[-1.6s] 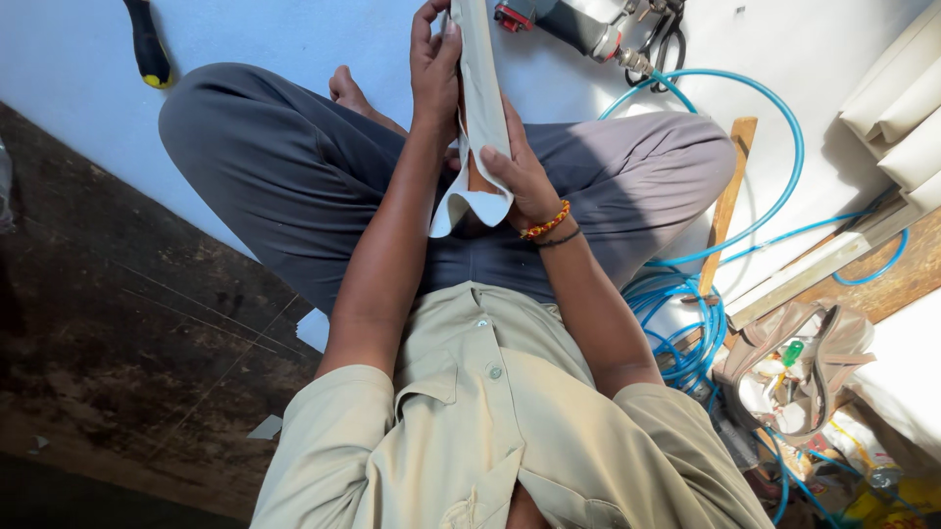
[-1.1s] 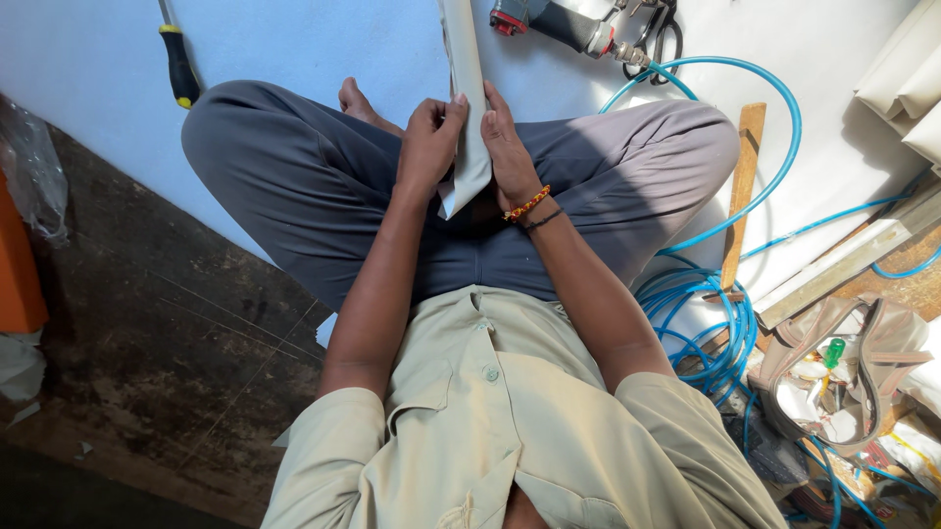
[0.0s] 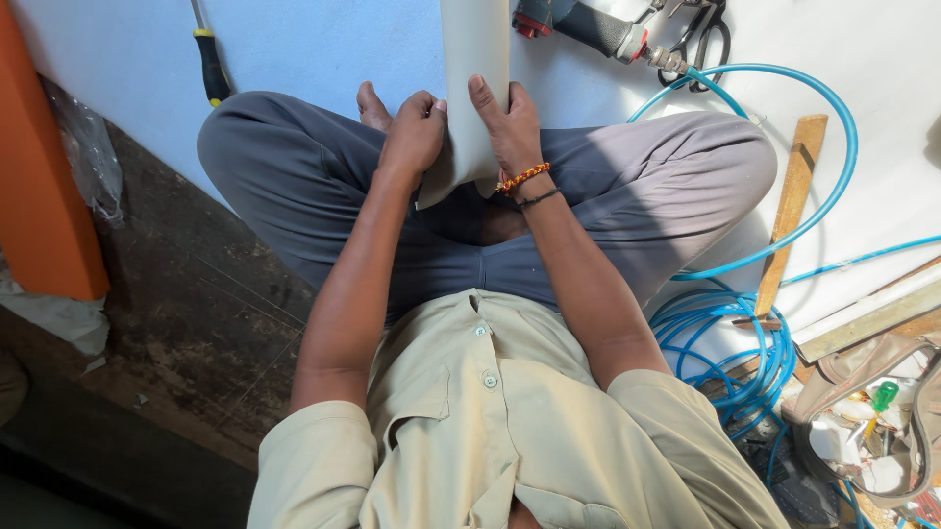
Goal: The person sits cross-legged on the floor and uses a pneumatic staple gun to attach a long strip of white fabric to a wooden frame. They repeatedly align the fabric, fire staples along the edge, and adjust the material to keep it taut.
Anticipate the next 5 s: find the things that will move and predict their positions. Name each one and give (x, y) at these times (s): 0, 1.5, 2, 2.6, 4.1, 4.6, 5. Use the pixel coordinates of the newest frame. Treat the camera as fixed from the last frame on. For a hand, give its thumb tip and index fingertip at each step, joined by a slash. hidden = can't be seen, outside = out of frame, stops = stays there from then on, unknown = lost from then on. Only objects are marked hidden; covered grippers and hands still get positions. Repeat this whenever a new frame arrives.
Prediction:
white fabric-wrapped wooden board: (475, 59) (516, 75) (499, 79) (491, 87) hidden hidden hidden
pneumatic staple gun: (585, 22) (585, 22) (585, 22) (585, 22) (599, 17) (523, 81) (597, 1)
left hand: (440, 99)/(442, 114) (486, 98)/(493, 114) (475, 76)/(488, 91) (469, 98)/(478, 132) unknown
right hand: (475, 79)/(478, 95) (544, 70)/(501, 85) (527, 66)/(485, 75) (523, 52)/(469, 76) (605, 41)/(608, 2) (545, 98)/(541, 67) (609, 35)/outside

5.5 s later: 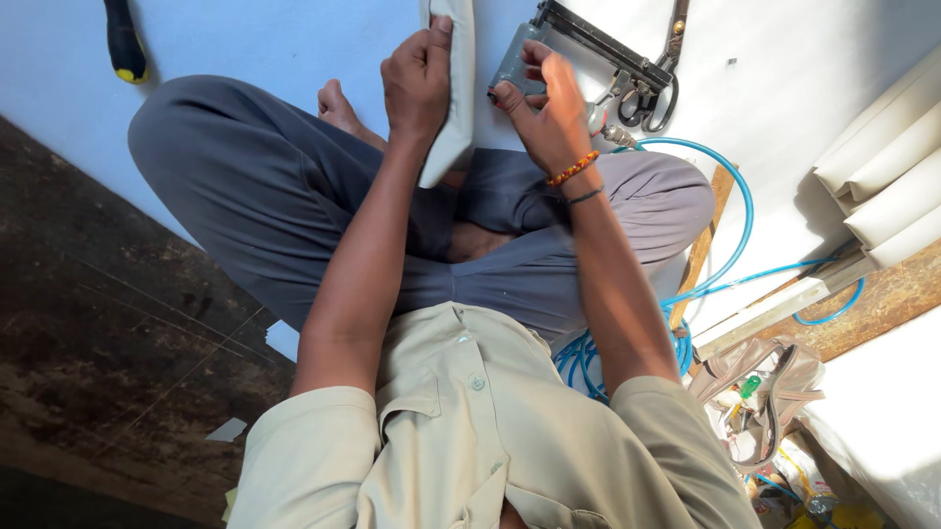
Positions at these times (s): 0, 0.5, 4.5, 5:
pneumatic staple gun: (576, 66) (575, 82) (563, 48) (487, 67)
left hand: (442, 23)/(437, 66) (426, 49)/(417, 93) unknown
right hand: (499, 97)/(528, 51) (435, 147)/(456, 80) (590, 89)/(599, 51) (526, 88)/(520, 57)

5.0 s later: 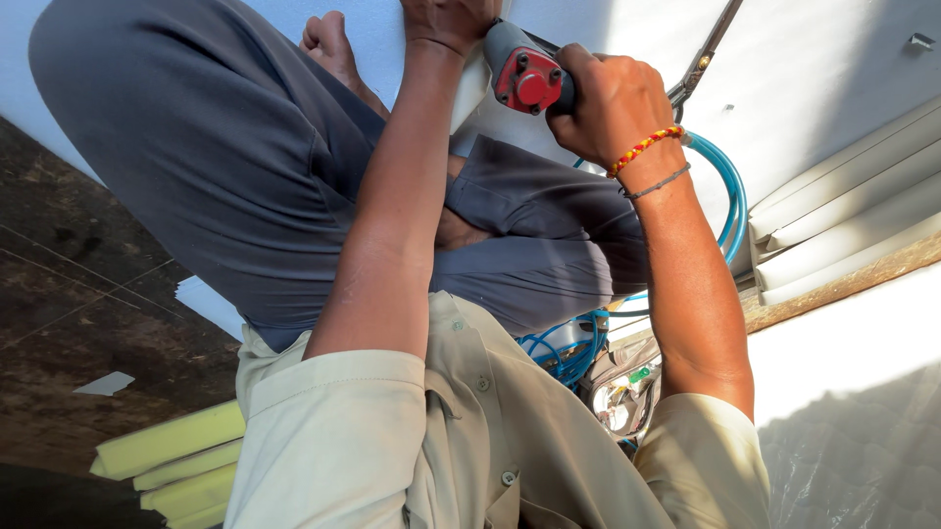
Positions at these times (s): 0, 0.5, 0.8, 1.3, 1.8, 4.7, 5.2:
white fabric-wrapped wooden board: hidden (473, 19) outside outside outside hidden outside
pneumatic staple gun: (532, 73) (630, 11) (645, 38) (645, 38) (645, 38) (558, 14) outside
right hand: (559, 102)/(564, 67) (621, 34)/outside (537, 29)/outside outside (406, 8)/outside (594, 49)/(594, 11) (645, 54)/(665, 5)

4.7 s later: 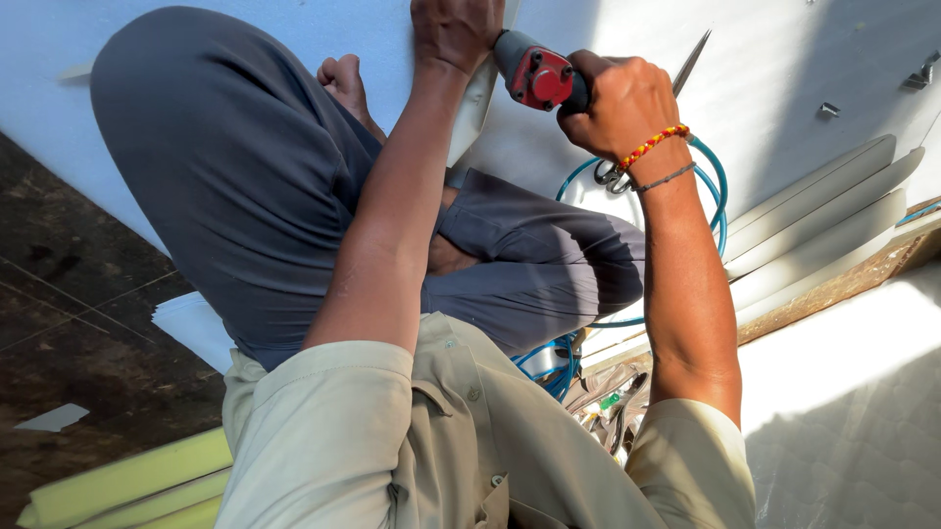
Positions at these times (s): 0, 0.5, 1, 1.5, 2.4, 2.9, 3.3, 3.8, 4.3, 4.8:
white fabric-wrapped wooden board: hidden (484, 48) (486, 36) (462, 112) (570, 267) (587, 349) (529, 372) (527, 404) (522, 415) (532, 389)
pneumatic staple gun: (541, 73) (612, 53) (592, 97) stops
right hand: (572, 104)/(573, 74) (613, 110)/(630, 72) (501, 167)/(530, 105) (460, 274)/(484, 223) (599, 326)/(610, 255) (596, 382)/(608, 329) (545, 389)/(539, 351) (502, 409)/(529, 379) (487, 432)/(516, 407) (470, 442)/(496, 392)

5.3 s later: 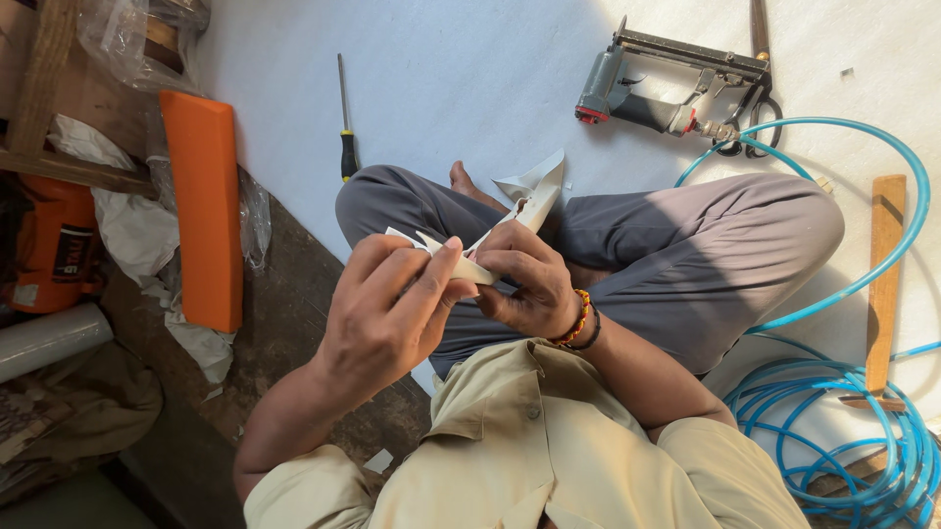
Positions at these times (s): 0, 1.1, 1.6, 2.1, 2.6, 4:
white fabric-wrapped wooden board: (507, 228) (515, 223) (521, 233) (512, 222) (514, 233) (582, 220)
left hand: (471, 288)/(456, 255) (473, 302)/(431, 296) (502, 322)/(479, 310) (515, 342)/(502, 323) (533, 367)/(497, 360) (718, 326)/(694, 309)
right hand: (470, 298)/(475, 266) (479, 309)/(482, 291) (534, 316)/(534, 309) (541, 328)/(549, 316) (535, 343)/(537, 335) (742, 331)/(740, 316)

